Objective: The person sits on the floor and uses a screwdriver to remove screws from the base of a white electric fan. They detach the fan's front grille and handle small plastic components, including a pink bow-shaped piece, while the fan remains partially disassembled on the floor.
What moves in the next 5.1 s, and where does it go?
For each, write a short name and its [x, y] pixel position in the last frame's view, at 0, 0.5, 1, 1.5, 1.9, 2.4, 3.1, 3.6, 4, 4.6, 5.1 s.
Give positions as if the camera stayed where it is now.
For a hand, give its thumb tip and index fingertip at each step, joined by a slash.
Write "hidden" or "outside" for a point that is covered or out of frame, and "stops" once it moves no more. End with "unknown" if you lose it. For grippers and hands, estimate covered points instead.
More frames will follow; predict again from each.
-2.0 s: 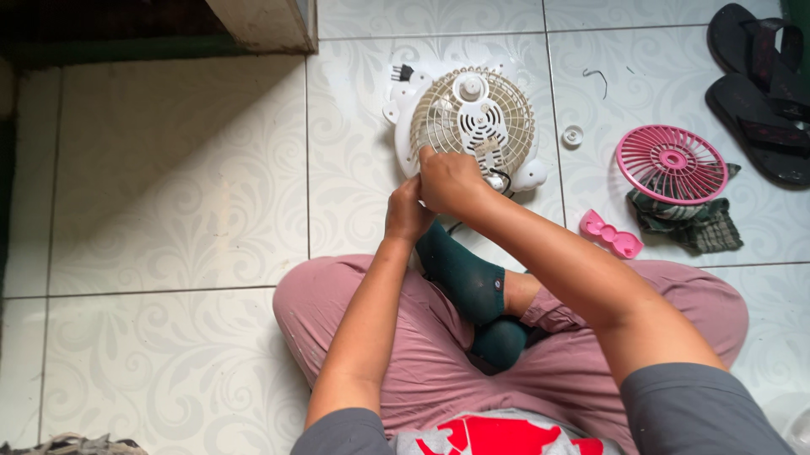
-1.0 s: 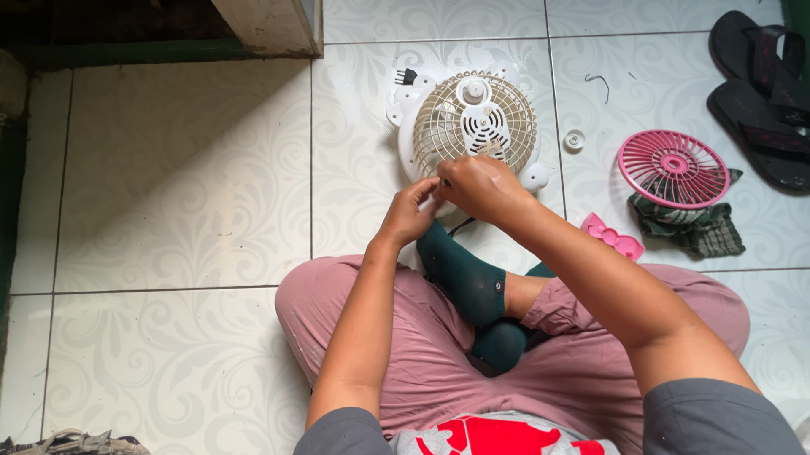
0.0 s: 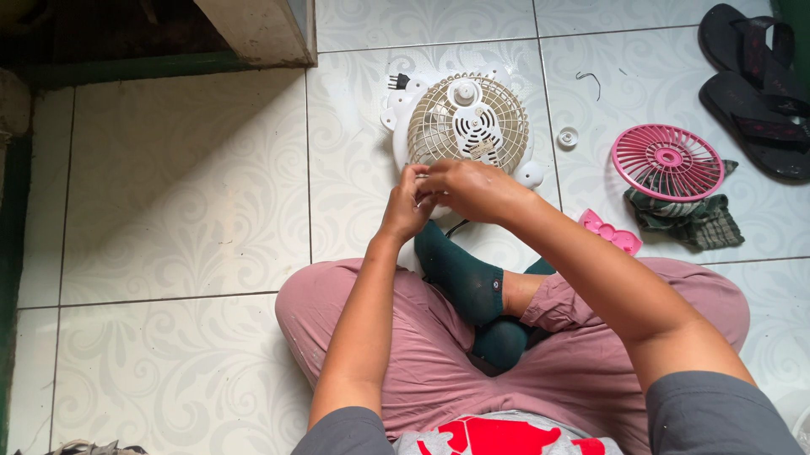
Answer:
orange-shafted screwdriver: [424, 185] [427, 178] [439, 192] [565, 128] [571, 214] [562, 212] [596, 164] [547, 168] [539, 174] [533, 174] [520, 185]
left hand: [438, 195]/[431, 174] [439, 195]/[432, 174] [422, 202]/[405, 198] [430, 214]/[412, 193] [429, 210]/[413, 189] [416, 205]/[406, 185] [511, 202]/[510, 211] [494, 194]/[497, 200] stops
right hand: [438, 197]/[429, 187] [430, 190]/[431, 173] [432, 173]/[459, 170] [633, 115]/[612, 110] [564, 163]/[565, 164] [529, 183]/[539, 184] [602, 153]/[620, 130] [548, 166]/[565, 147] [535, 173]/[550, 155] [527, 177]/[536, 154] [511, 186]/[516, 163]

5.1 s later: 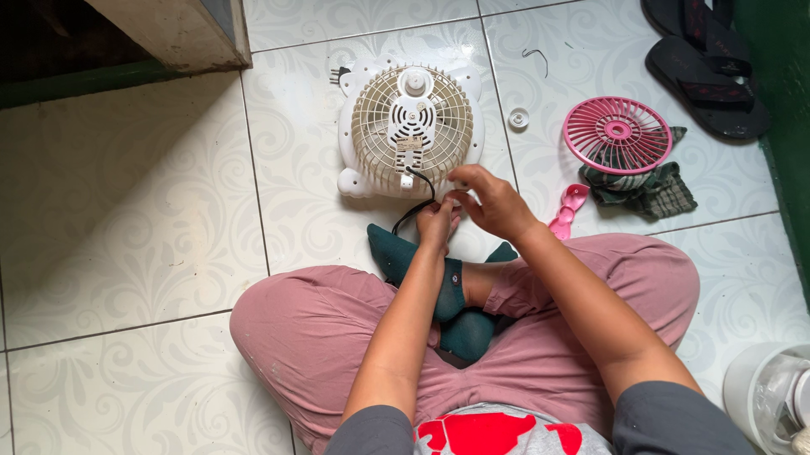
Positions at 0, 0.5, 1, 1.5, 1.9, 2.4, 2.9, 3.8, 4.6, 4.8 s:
orange-shafted screwdriver: [463, 191] [464, 181] [475, 179] [473, 181] [467, 184] [465, 183] [461, 179] [473, 180] [466, 181] [460, 180]
left hand: [450, 196]/[453, 201] [468, 184]/[458, 173] [474, 189]/[465, 171] [473, 191]/[469, 172] [468, 188]/[468, 168] [462, 187]/[467, 175] [463, 187]/[464, 162] [469, 187]/[467, 172] [465, 185]/[465, 168] [464, 186]/[462, 166]
right hand: [455, 193]/[456, 171] [465, 178]/[466, 152] [459, 181]/[476, 167] [465, 186]/[477, 173] [468, 189]/[469, 174] [468, 187]/[468, 172] [466, 189]/[461, 172] [463, 190]/[468, 166] [470, 183]/[463, 167] [455, 183]/[468, 168]

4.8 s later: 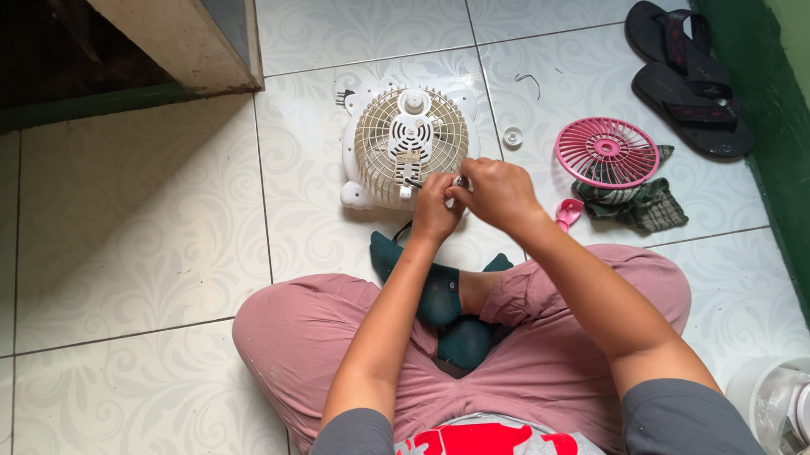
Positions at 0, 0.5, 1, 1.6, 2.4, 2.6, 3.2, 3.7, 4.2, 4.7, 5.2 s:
orange-shafted screwdriver: [458, 186] [462, 186] [460, 190] [460, 188] [463, 197] [465, 198] [471, 196] [480, 194] [458, 199] [443, 198] [449, 198]
left hand: [463, 194]/[460, 175] [464, 195]/[461, 176] [464, 196]/[463, 186] [446, 195]/[447, 184] [434, 181]/[422, 142] [435, 181]/[422, 142] [426, 186]/[424, 143] [365, 190]/[402, 147] [419, 202]/[408, 197] [434, 210]/[442, 211] [435, 213]/[441, 214]
right hand: [454, 189]/[466, 175] [458, 193]/[462, 177] [462, 198]/[455, 179] [461, 192]/[447, 175] [474, 203]/[462, 200] [475, 198]/[468, 191] [462, 197]/[480, 190] [480, 200]/[479, 189] [464, 200]/[462, 199] [446, 202]/[443, 202] [438, 186]/[460, 173]

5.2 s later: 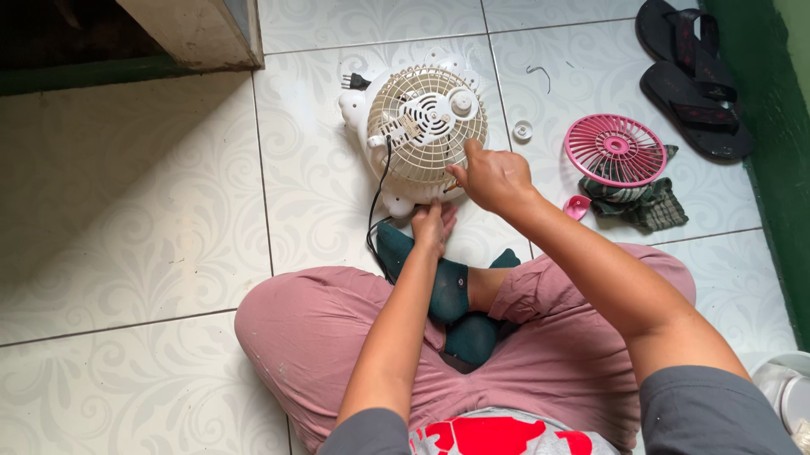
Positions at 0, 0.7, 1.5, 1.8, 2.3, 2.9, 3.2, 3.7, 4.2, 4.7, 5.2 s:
left hand: [437, 199]/[442, 200] [458, 181]/[461, 165] [466, 186]/[465, 165] [460, 185]/[466, 165] [464, 186]/[461, 168] [433, 181]/[443, 133] [459, 202]/[455, 153] [456, 192]/[459, 172] [456, 189]/[455, 177] [453, 191]/[457, 175] [434, 187]/[447, 173]
right hand: [449, 169]/[472, 157] [465, 181]/[456, 162] [458, 178]/[481, 169] [469, 188]/[463, 169] [459, 186]/[466, 169] [461, 185]/[481, 178] [455, 175]/[483, 184] [467, 191]/[459, 180] [454, 173]/[472, 175] [468, 182]/[474, 173] [458, 193]/[446, 184]

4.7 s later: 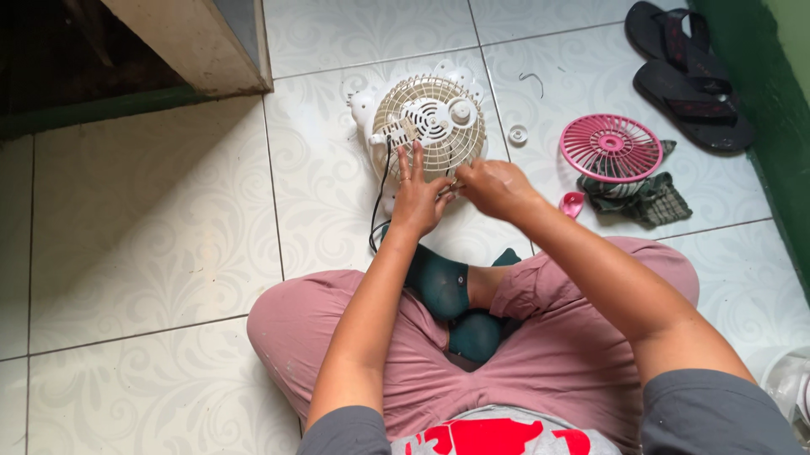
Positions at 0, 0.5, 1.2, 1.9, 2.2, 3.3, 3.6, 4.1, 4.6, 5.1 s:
orange-shafted screwdriver: [457, 186] [443, 190] [444, 192] [456, 195] [450, 193] [523, 206] [514, 217] [486, 207] [475, 213] [471, 216]
left hand: [449, 199]/[452, 184] [432, 197]/[443, 183] [433, 210]/[448, 186] [436, 210]/[440, 180] [429, 204]/[444, 151] [417, 198]/[393, 180] [455, 198]/[459, 204] [444, 207]/[446, 207] [442, 211]/[437, 208] [440, 210]/[435, 209]
right hand: [461, 189]/[466, 180] [451, 199]/[439, 191] [449, 197]/[449, 186] [457, 194]/[469, 190] [455, 204]/[453, 193] [530, 211]/[534, 203] [519, 221]/[524, 213] [487, 213]/[492, 207] [480, 216]/[483, 213] [476, 218]/[479, 217]

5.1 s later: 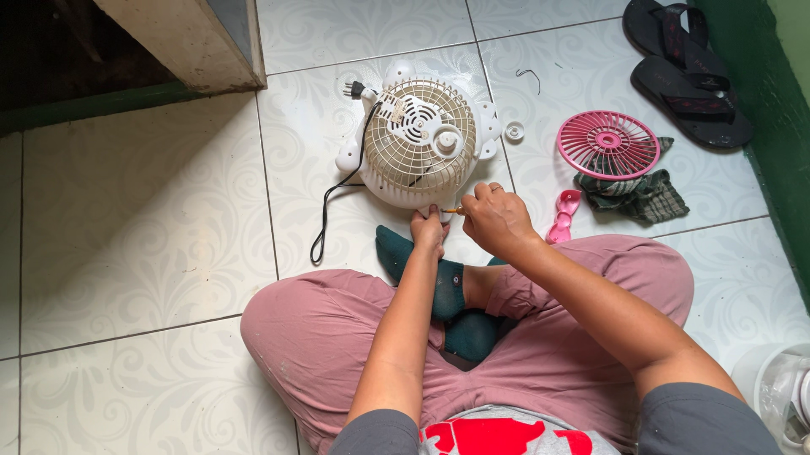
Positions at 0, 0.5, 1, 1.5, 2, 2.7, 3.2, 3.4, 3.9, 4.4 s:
orange-shafted screwdriver: [466, 211] [448, 211] [451, 223] [459, 217] [447, 221] [450, 218] [455, 226] [440, 225] [441, 224] [454, 209]
left hand: [434, 205]/[429, 203] [434, 217]/[439, 213] [445, 218]/[451, 215] [449, 235]/[449, 213] [458, 232]/[440, 205] [459, 221]/[436, 194] [454, 226]/[438, 204] [448, 227]/[426, 194] [446, 225]/[427, 186] [453, 222]/[448, 195]
right hand: [470, 213]/[474, 213] [455, 227]/[452, 226] [439, 225]/[451, 215] [439, 216]/[468, 218] [439, 230]/[449, 212] [443, 219]/[453, 202] [443, 227]/[454, 210] [449, 234]/[441, 211] [440, 231]/[439, 212] [446, 218]/[458, 202]

